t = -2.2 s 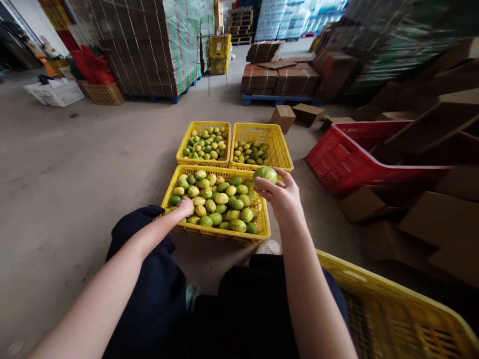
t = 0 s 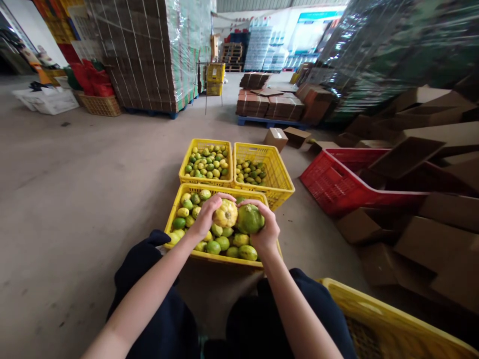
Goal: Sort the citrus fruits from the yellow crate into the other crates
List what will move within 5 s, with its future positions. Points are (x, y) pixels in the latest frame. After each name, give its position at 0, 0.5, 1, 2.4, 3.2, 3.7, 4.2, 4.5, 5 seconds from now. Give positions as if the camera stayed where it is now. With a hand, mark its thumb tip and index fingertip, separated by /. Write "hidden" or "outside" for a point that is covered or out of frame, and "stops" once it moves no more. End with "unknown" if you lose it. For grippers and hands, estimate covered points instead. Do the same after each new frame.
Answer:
round green citrus fruit: (249, 219) (243, 213) (245, 211) (243, 216) (244, 212) (258, 214) (253, 215) (250, 216) (247, 212)
wrinkled yellow citrus fruit: (225, 213) (221, 205) (219, 199) (209, 203) (211, 203) (213, 205) (210, 204) (208, 205) (203, 199)
left hand: (221, 199)/(232, 201) (217, 189)/(225, 199) (211, 187)/(221, 187) (201, 197)/(205, 194) (202, 192)/(209, 192) (204, 196)/(211, 195) (202, 195)/(210, 190) (201, 196)/(208, 190) (194, 190)/(198, 187)
right hand: (258, 204)/(253, 208) (244, 199)/(244, 201) (249, 195)/(249, 200) (245, 200)/(244, 205) (247, 199)/(246, 204) (262, 202)/(256, 204) unknown

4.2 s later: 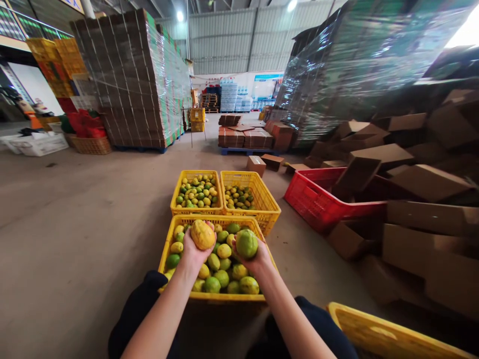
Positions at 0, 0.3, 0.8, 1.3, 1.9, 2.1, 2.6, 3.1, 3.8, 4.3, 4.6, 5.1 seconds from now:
round green citrus fruit: (244, 241) (241, 242) (237, 238) (238, 238) (245, 240) (245, 241) (237, 234) (223, 230) (203, 224) (210, 227) (210, 236) (208, 237)
wrinkled yellow citrus fruit: (202, 234) (200, 235) (196, 229) (198, 230) (202, 227) (205, 229) (207, 236) (212, 243) (232, 230) (233, 230) (231, 239) (230, 240)
left hand: (193, 226)/(201, 220) (193, 227)/(200, 220) (186, 221)/(190, 218) (193, 225)/(198, 217) (196, 219)/(205, 216) (199, 219)/(207, 214) (203, 223)/(208, 219) (203, 224)/(208, 227) (191, 214)/(198, 213) (206, 227)/(206, 212) (203, 224)/(206, 221) (199, 224)/(210, 230)

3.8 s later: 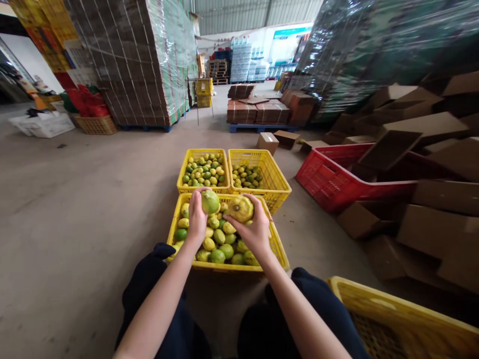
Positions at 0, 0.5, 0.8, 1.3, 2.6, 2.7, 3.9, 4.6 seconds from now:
round green citrus fruit: (210, 202) (217, 205) (217, 213) (215, 214) (214, 201) (213, 203) (205, 217) (208, 216)
wrinkled yellow citrus fruit: (240, 208) (241, 209) (239, 217) (238, 218) (237, 202) (236, 204) (226, 219) (229, 219)
left hand: (197, 192)/(204, 191) (212, 205)/(212, 190) (210, 202)/(213, 199) (206, 203)/(217, 208) (208, 194)/(209, 187) (206, 194)/(209, 187) (199, 204)/(206, 205) (202, 205)/(209, 203)
right hand: (226, 215)/(242, 197) (227, 216)/(242, 197) (236, 204)/(233, 209) (239, 204)/(230, 212) (237, 203)/(244, 197) (238, 202)/(240, 198) (227, 208)/(229, 212) (228, 207)/(227, 210)

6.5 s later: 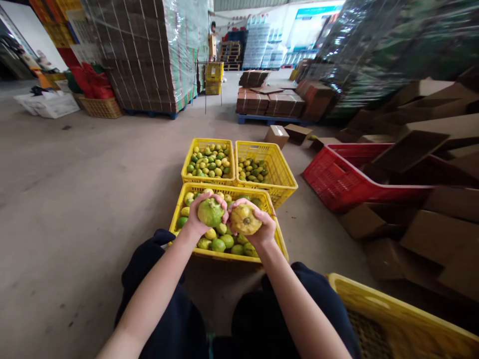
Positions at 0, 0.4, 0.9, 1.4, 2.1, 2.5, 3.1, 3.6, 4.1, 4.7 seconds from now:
round green citrus fruit: (210, 211) (209, 198) (212, 198) (211, 202) (214, 200) (219, 200) (219, 200) (220, 246) (213, 191) hidden
wrinkled yellow citrus fruit: (245, 218) (239, 204) (239, 203) (245, 208) (249, 206) (249, 206) (248, 207) (276, 208) (297, 211) (294, 213)
left hand: (212, 191)/(216, 203) (201, 188)/(213, 187) (206, 186)/(214, 186) (206, 188)/(216, 187) (210, 189)/(214, 183) (213, 190)/(216, 184) (212, 191)/(221, 184) (218, 234)/(225, 235) (206, 181)/(214, 179) (210, 224)/(207, 226)
right hand: (255, 211)/(237, 207) (248, 194)/(236, 194) (245, 195)/(236, 196) (254, 191)/(242, 196) (260, 195)/(251, 189) (258, 196)/(253, 189) (256, 198)/(250, 190) (287, 200)/(281, 191) (309, 204)/(302, 193) (304, 205)/(298, 196)

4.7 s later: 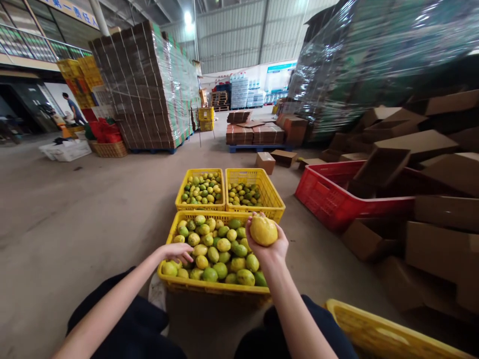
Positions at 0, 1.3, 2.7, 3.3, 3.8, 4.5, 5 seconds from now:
yellow-green citrus fruit: hidden hidden (266, 242) (272, 240) (263, 231) (228, 223) (216, 225)
oval light green citrus fruit: (210, 275) (210, 275) (210, 275) (218, 246) (226, 217) (202, 225) (194, 218)
left hand: (196, 249)/(195, 252) (183, 255)/(183, 250) unknown
right hand: (270, 222)/(265, 214) (231, 229)/(234, 227) (269, 228)/(258, 225) (277, 225)/(267, 223) (271, 224)/(264, 220) (232, 215)/(228, 217) (218, 218)/(217, 218)

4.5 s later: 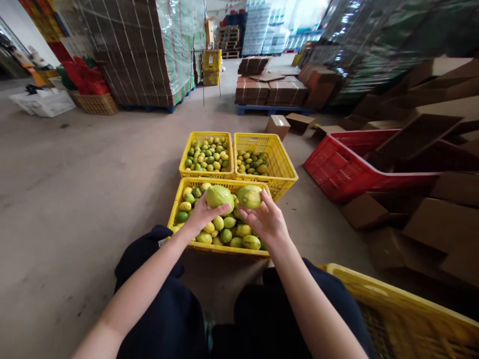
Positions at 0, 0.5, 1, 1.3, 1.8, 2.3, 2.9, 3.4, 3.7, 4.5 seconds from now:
yellow-green citrus fruit: (250, 196) (237, 199) (245, 200) (245, 197) (242, 194) (242, 195) (240, 205) (242, 195) (245, 192) (245, 192)
oval light green citrus fruit: (219, 198) (209, 190) (218, 203) (217, 197) (216, 195) (216, 195) (216, 201) (217, 192) (220, 193) (221, 194)
left hand: (231, 204)/(225, 196) (209, 186)/(216, 186) (227, 209)/(224, 195) (229, 204)/(223, 189) (231, 210)/(221, 183) (230, 209)/(222, 182) (211, 183)/(225, 195) (225, 194)/(216, 184) (234, 207)/(217, 183) (233, 207)/(220, 183)
right hand: (257, 189)/(251, 190) (242, 191)/(237, 191) (249, 195)/(241, 191) (243, 196)/(246, 187) (233, 206)/(247, 185) (233, 206)/(247, 185) (243, 188)/(236, 194) (236, 198)/(251, 191) (237, 201)/(257, 188) (237, 201)/(257, 188)

